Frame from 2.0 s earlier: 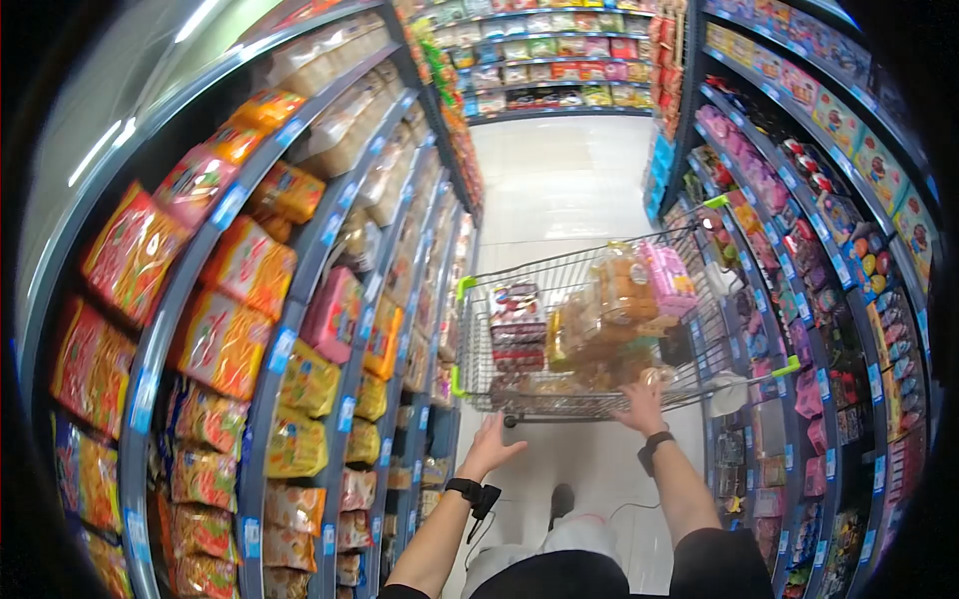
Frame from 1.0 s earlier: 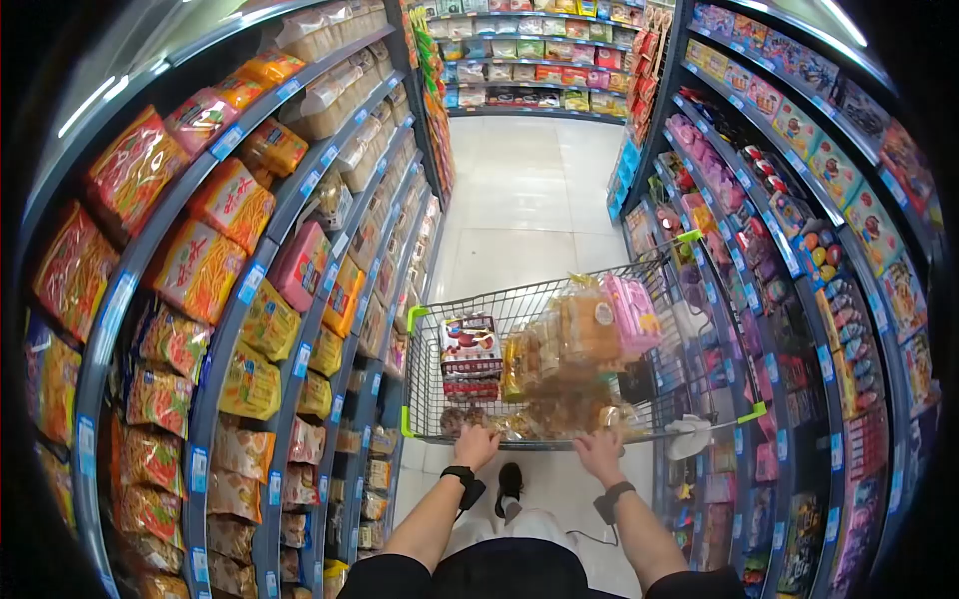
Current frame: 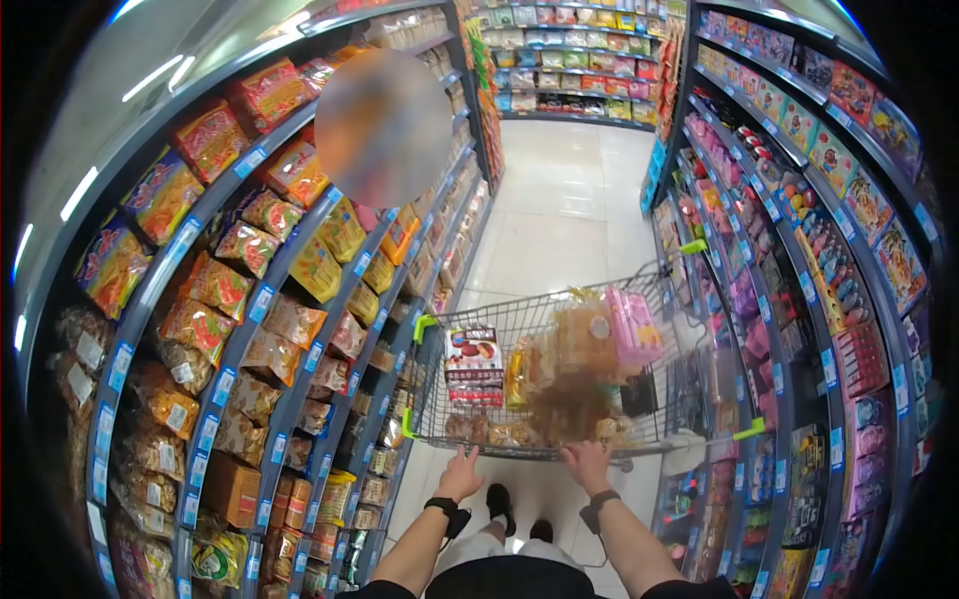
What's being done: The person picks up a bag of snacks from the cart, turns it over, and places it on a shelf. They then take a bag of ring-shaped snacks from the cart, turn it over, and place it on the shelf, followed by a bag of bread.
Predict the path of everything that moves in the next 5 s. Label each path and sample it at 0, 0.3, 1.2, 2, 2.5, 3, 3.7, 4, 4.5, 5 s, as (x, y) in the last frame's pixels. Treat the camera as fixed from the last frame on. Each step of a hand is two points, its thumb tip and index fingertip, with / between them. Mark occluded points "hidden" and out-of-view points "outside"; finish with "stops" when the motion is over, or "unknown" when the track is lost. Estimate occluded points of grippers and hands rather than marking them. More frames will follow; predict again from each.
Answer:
wire shopping cart with green corners: (557, 374) (543, 396) (504, 403) (512, 364) (490, 360) stops
clear bag of dark brown twisted snacks: (462, 427) (462, 427) (462, 427) (462, 427) (462, 427) (450, 442) (456, 443) (440, 427) (395, 420) (326, 451)
left hand: (483, 479)/(476, 447) (469, 500)/(458, 468) (402, 479)/(401, 444) (414, 428)/(417, 411) (416, 406)/(416, 400) (417, 417)/(415, 410) (420, 408)/(432, 396) (416, 403)/(412, 373) (346, 395)/(349, 388) (242, 456)/(249, 449)
right hand: (566, 451)/(570, 447) (551, 479)/(555, 476) (494, 479)/(506, 484) (510, 426)/(520, 435) (437, 405)/(443, 408) (428, 421)/(439, 423) (429, 403)/(428, 403) (404, 370)/(399, 370) (350, 371)/(356, 357) (265, 449)/(268, 432)

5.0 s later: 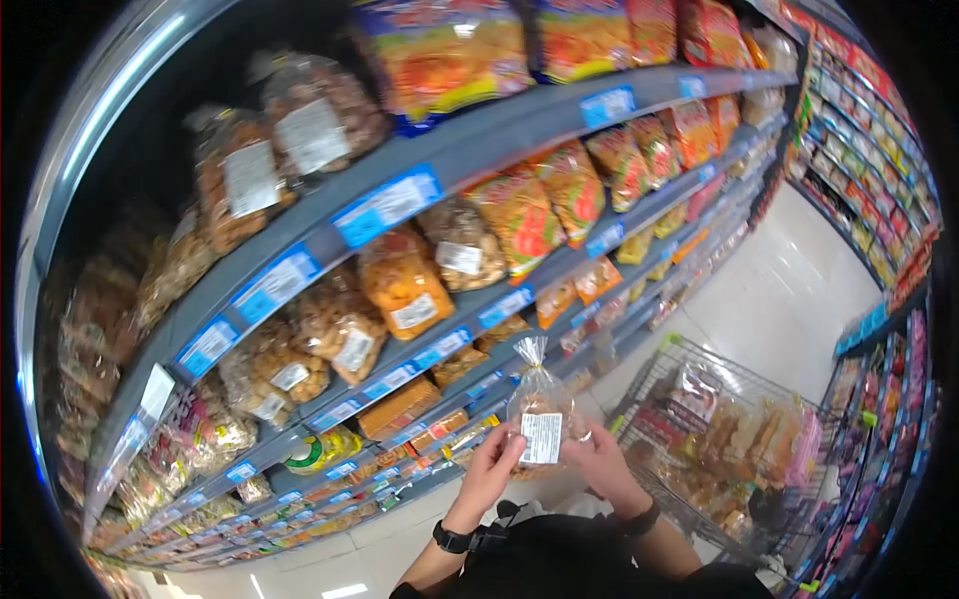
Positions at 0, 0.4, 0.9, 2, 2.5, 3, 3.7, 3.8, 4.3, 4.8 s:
clear bag of dark brown twisted snacks: (539, 421) (477, 439) (470, 423) (487, 412) (492, 433) (484, 429) (486, 407) (487, 404) (499, 425) (498, 426)
left hand: (520, 439)/(524, 424) (406, 482)/(410, 459) (396, 484)/(387, 456) (511, 444)/(462, 414) (461, 477)/(458, 447) (459, 468)/(435, 435) (460, 448)/(419, 415) (463, 447)/(424, 412) (443, 450)/(425, 414) (416, 457)/(433, 426)
right hand: (562, 446)/(562, 417) (448, 481)/(450, 443) (451, 454)/(442, 423) (552, 391)/(511, 385) (515, 421)/(494, 405) (502, 421)/(487, 409) (514, 400)/(499, 384) (517, 394)/(502, 379) (524, 415)/(505, 386) (516, 418)/(497, 396)

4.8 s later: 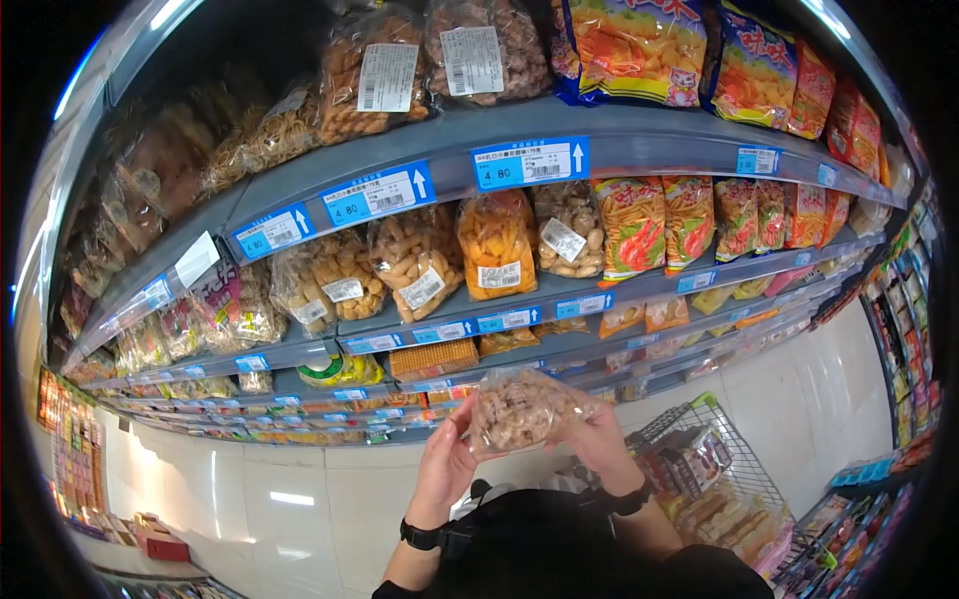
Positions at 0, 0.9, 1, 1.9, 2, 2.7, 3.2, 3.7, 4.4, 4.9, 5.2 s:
clear bag of dark brown twisted snacks: (521, 413) (518, 424) (523, 420) (498, 414) (508, 413) (547, 411) (548, 380) (562, 227) (499, 29) (491, 53) (500, 54)
left hand: (449, 422)/(476, 396) (457, 433)/(480, 403) (460, 438)/(486, 403) (459, 446)/(483, 404) (443, 445)/(468, 394) (471, 486)/(504, 425) (513, 477)/(506, 401) (534, 345)/(512, 266) (454, 85)/(435, 5) (467, 95)/(468, 25) (465, 111)/(465, 28)
right hand: (557, 420)/(549, 391) (561, 428)/(547, 408) (564, 426)/(553, 403) (561, 450)/(550, 400) (568, 440)/(559, 390) (590, 419)/(543, 415) (579, 426)/(595, 357) (603, 332)/(650, 232) (570, 74)/(588, 3) (565, 79)/(565, 27) (560, 85)/(561, 29)

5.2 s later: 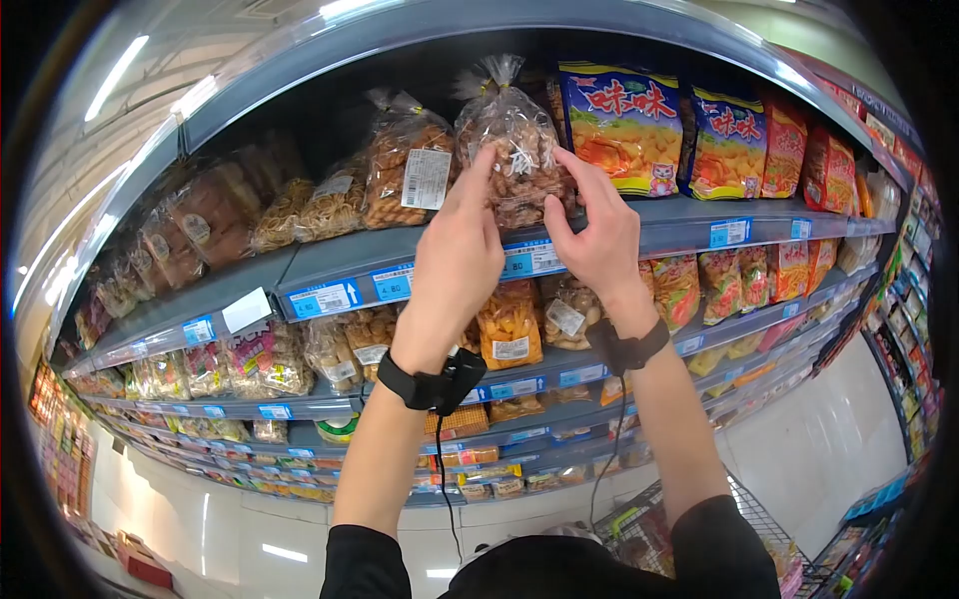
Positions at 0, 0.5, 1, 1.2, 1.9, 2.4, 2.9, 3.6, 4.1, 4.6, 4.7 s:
clear bag of golden twisted snacks: hidden hidden (673, 544) (676, 546) (681, 550) (661, 545) (692, 530) (566, 547) (447, 516) (463, 516) (474, 511)
left hand: (491, 220)/(492, 155) (570, 378)/(577, 330) (650, 529)/(665, 509) (673, 540)/(683, 524) (670, 548)/(661, 550) (661, 555)/(650, 564) (667, 553)/(687, 520) (554, 570)/(565, 536) (450, 525)/(458, 500) (462, 529)/(459, 499) (466, 527)/(462, 499)
right hand: (560, 200)/(561, 155) (612, 379)/(619, 352) (609, 543)/(612, 533) (671, 551)/(672, 543) (656, 565)/(652, 565) (643, 559)/(636, 564) (687, 545)/(680, 552) (612, 519)/(611, 480) (491, 527)/(492, 495) (497, 529)/(492, 492) (508, 521)/(502, 486)

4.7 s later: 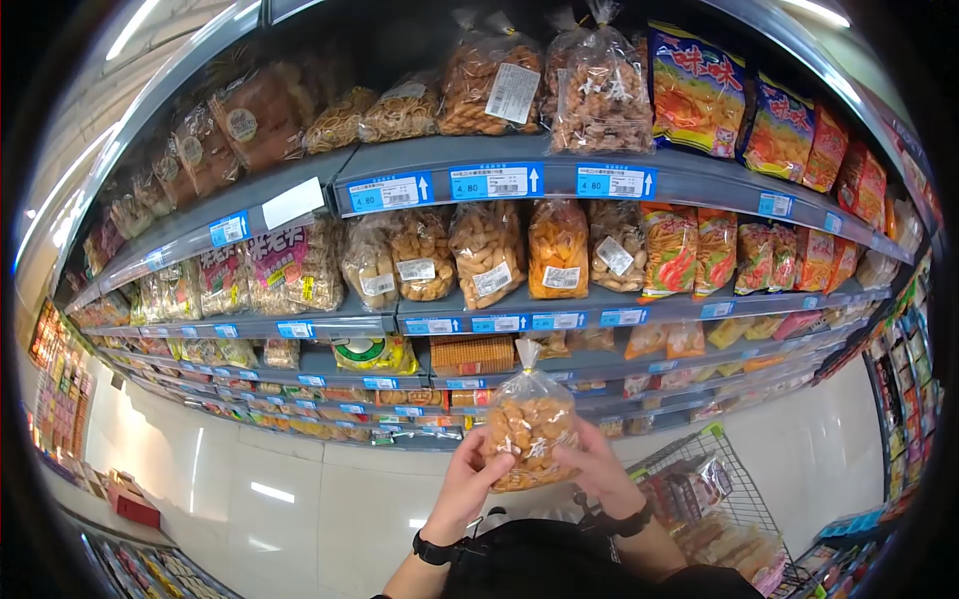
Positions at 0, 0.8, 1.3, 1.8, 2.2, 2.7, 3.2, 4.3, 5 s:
clear bag of golden twisted snacks: (530, 431) (550, 412) (538, 407) (550, 425) (556, 417) (558, 406) (528, 419) (535, 421) (502, 420)
left hand: (508, 455)/(503, 426) (513, 456)/(505, 422) (531, 455)/(501, 400) (542, 462)/(513, 402) (537, 459)/(514, 407) (540, 469)/(526, 415) (522, 445)/(508, 410) (536, 453)/(515, 410) (519, 448)/(488, 408)
right hand: (553, 451)/(546, 414) (575, 442)/(565, 409) (571, 450)/(565, 411) (578, 435)/(543, 437) (581, 425)/(547, 419) (586, 423)/(575, 403) (563, 435)/(565, 414) (564, 444)/(554, 421) (567, 445)/(554, 424)

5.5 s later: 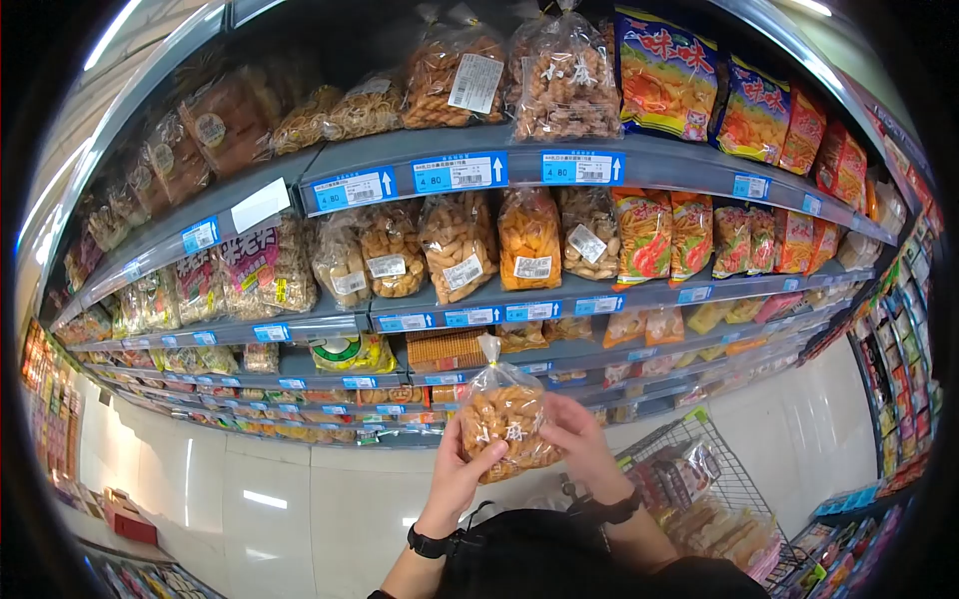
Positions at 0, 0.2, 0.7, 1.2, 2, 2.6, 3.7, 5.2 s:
clear bag of golden twisted snacks: (503, 422) (511, 415) (521, 415) (520, 415) (528, 437) (529, 430) (515, 410) (452, 65)
left hand: (503, 444)/(478, 404) (473, 431)/(467, 405) (475, 428)/(478, 409) (478, 426)/(480, 407) (498, 454)/(488, 426) (489, 448)/(477, 412) (467, 425)/(484, 417) (431, 106)/(403, 67)
right hand: (540, 426)/(537, 399) (546, 425)/(535, 408) (559, 416)/(547, 403) (561, 418)/(548, 403) (567, 430)/(555, 408) (573, 420)/(564, 382) (556, 421)/(540, 401) (502, 140)/(490, 89)

